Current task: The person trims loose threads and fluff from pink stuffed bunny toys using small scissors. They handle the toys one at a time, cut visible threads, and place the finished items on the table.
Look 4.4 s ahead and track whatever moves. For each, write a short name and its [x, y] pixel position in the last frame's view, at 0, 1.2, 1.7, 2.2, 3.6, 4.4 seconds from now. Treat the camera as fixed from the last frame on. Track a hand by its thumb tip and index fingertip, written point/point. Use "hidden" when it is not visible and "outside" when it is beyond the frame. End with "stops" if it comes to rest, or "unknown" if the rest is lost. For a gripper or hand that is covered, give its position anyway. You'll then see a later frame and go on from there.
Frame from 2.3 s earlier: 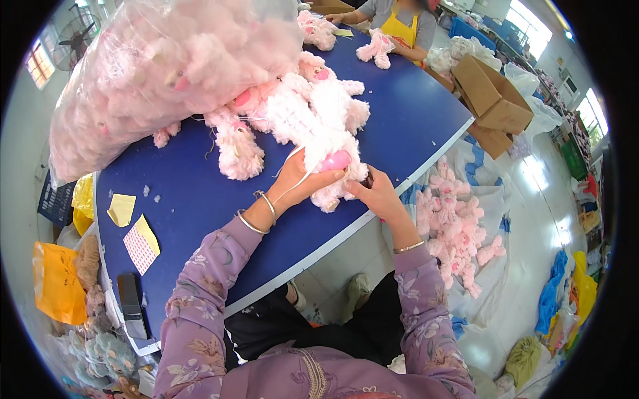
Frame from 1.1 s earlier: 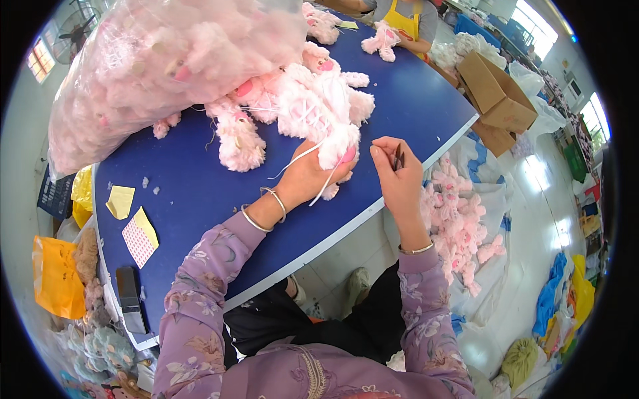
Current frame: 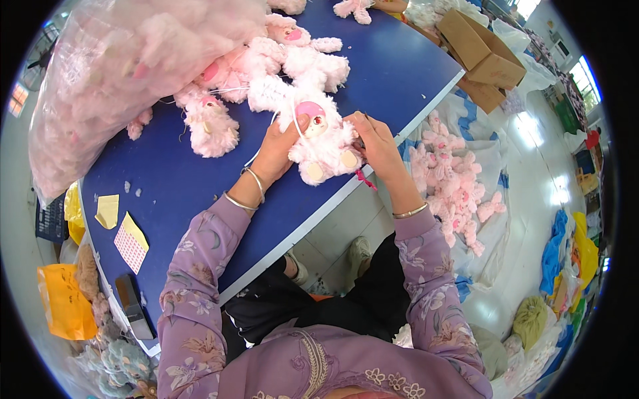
pink plush bunny: [316, 132] [322, 111] [327, 118] [348, 142] [292, 131] [312, 136]
small scissors with pink cord: [359, 146] [359, 137] [373, 131] [385, 118] [351, 134] [361, 144]
left hand: [306, 116]/[313, 108] [325, 139]/[323, 118] [327, 148]/[327, 117] [341, 174]/[348, 147] [303, 115]/[309, 95] [296, 105]/[305, 102]
right hand: [355, 117]/[341, 127] [344, 134]/[351, 131] [359, 123]/[360, 117] [358, 107]/[363, 106] [338, 139]/[331, 130] [338, 162]/[340, 142]

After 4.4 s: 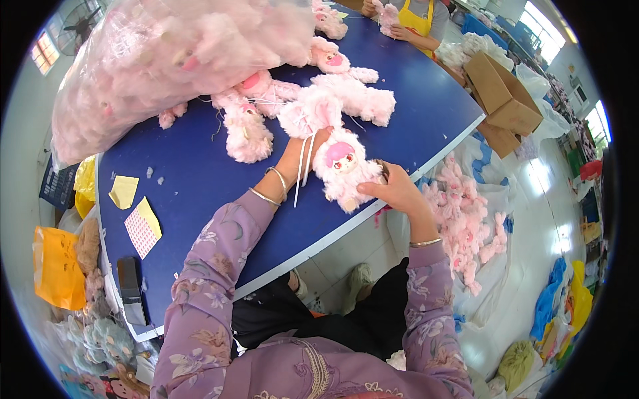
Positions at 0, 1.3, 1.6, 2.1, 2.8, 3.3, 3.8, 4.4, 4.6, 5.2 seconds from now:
pink plush bunny: [245, 130] [351, 155] [375, 143] [357, 162] [372, 143] [371, 143] [524, 222] hidden hidden hidden
pink plush bunny: [357, 98] [357, 98] [357, 98] [357, 98] [357, 98] [357, 98] [364, 94] [398, 137] [382, 139] [349, 156]
small scissors with pink cord: [383, 174] [370, 170] [401, 154] [388, 173] [400, 158] [398, 156] [448, 162] [400, 153] [387, 160] [364, 168]
left hand: [330, 128]/[338, 127] [341, 135]/[351, 133] [345, 137]/[338, 117] [354, 140]/[356, 139] [343, 136]/[354, 153] [357, 172]/[362, 169] [333, 113]/[325, 88] [368, 127]/[369, 119] [357, 107]/[357, 91] [333, 171]/[320, 161]
right hand: [360, 188]/[364, 169] [347, 181]/[358, 155] [375, 162]/[380, 140] [363, 188]/[362, 154] [379, 161]/[374, 146] [375, 163]/[377, 143] [472, 139]/[456, 129] [382, 158]/[403, 127] [375, 161]/[380, 146] [353, 170]/[358, 158]

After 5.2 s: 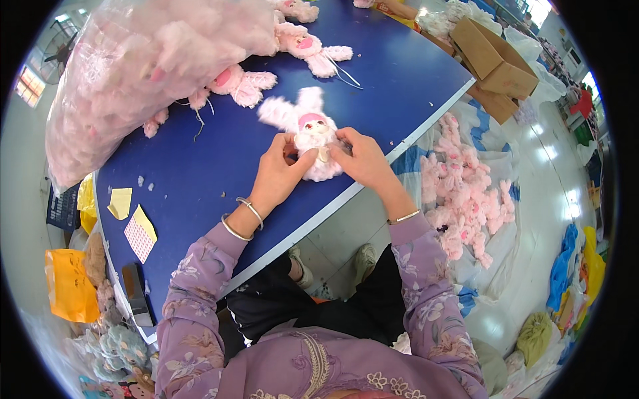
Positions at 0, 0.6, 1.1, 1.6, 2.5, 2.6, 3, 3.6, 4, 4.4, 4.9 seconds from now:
pink plush bunny: [315, 135] [298, 120] [292, 122] [557, 109] hidden hidden hidden hidden hidden hidden hidden
pink plush bunny: [228, 80] [228, 80] [228, 80] [228, 80] [300, 121] [299, 114] [334, 113] [328, 115] [343, 109] [463, 64] hidden
pink plush bunny: hidden hidden hidden hidden hidden hidden hidden [292, 52] [292, 52] [292, 52] [321, 55]
small scissors with pink cord: [345, 147] [354, 143] [349, 144] [414, 108] [387, 124] [368, 132] [363, 138] [365, 131] [374, 127] [443, 122] [388, 121]
left hand: [312, 153]/[300, 145] [312, 151]/[307, 145] [297, 141]/[295, 142] [261, 107]/[245, 89] [310, 140]/[288, 110] [312, 124]/[283, 103] [315, 126]/[318, 118] [318, 131]/[322, 117] [325, 138]/[325, 121] [325, 130]/[320, 112] [311, 101]/[310, 96]
right hand: [334, 150]/[339, 136] [330, 145]/[329, 136] [324, 148]/[325, 142] [406, 103]/[403, 94] [371, 116]/[373, 111] [351, 127]/[357, 118] [337, 136]/[341, 122] [347, 130]/[341, 124] [353, 128]/[349, 120] [450, 97]/[438, 95] [368, 119]/[365, 118]

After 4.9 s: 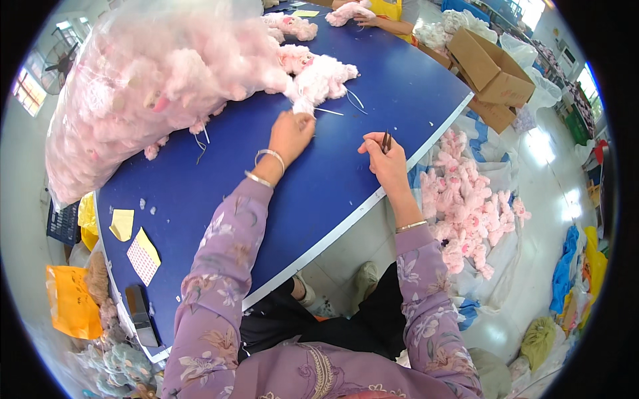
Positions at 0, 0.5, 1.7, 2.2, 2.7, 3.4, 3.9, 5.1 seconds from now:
pink plush bunny: [319, 80] [338, 137] [310, 138] [347, 146] [321, 172] [483, 101] hidden hidden
small scissors with pink cord: [386, 144] [380, 147] [360, 160] [367, 170] [354, 190] [352, 173] [351, 163] [295, 162]
left hand: [309, 124]/[308, 119] [332, 179]/[337, 151] [294, 132]/[284, 134] [338, 167]/[328, 143] [323, 145]/[326, 158] [300, 131]/[303, 120] [310, 157]/[311, 147] [219, 306]/[203, 284]
right hand: [367, 142]/[364, 141] [369, 149]/[364, 137] [337, 164]/[346, 145] [343, 176]/[347, 146] [333, 197]/[331, 162] [489, 133]/[463, 117] [342, 161]/[355, 137] [409, 277]/[407, 280]

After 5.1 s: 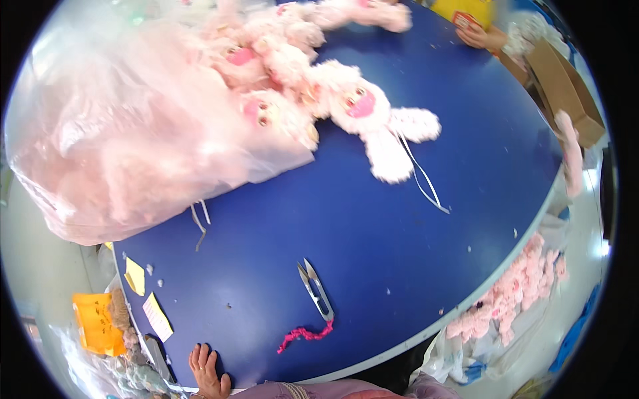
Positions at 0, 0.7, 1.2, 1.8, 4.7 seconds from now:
large clear plastic bag of pink bunnies: [150, 130] [150, 130] [150, 130] [130, 155] hidden
left hand: [228, 373]/[214, 351] [229, 365]/[219, 347] [227, 351]/[220, 336] [223, 350]/[226, 345] unknown
right hand: [428, 344]/[425, 345] [436, 290]/[432, 291] outside [117, 104]/[151, 73] [106, 194]/[103, 144]

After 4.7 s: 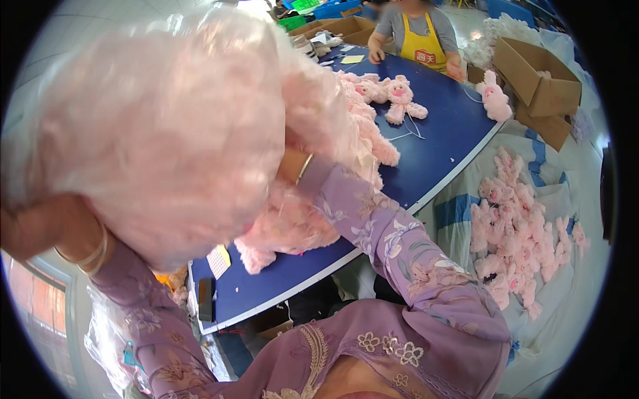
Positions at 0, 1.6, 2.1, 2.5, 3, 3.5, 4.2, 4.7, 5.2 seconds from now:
small scissors with pink cord: [339, 199] [339, 199] [347, 195] [315, 246] [309, 250] stops
large clear plastic bag of pink bunnies: [190, 140] [253, 146] [251, 139] [250, 134] [249, 126] [230, 146] [242, 109] [258, 71] [245, 67]
right hand: [254, 122]/[253, 111] [324, 302]/[316, 271] [326, 233]/[324, 204] [327, 280]/[320, 268] [262, 226]/[249, 207] [180, 116]/[192, 93] [233, 4]/[260, 2] outside outside

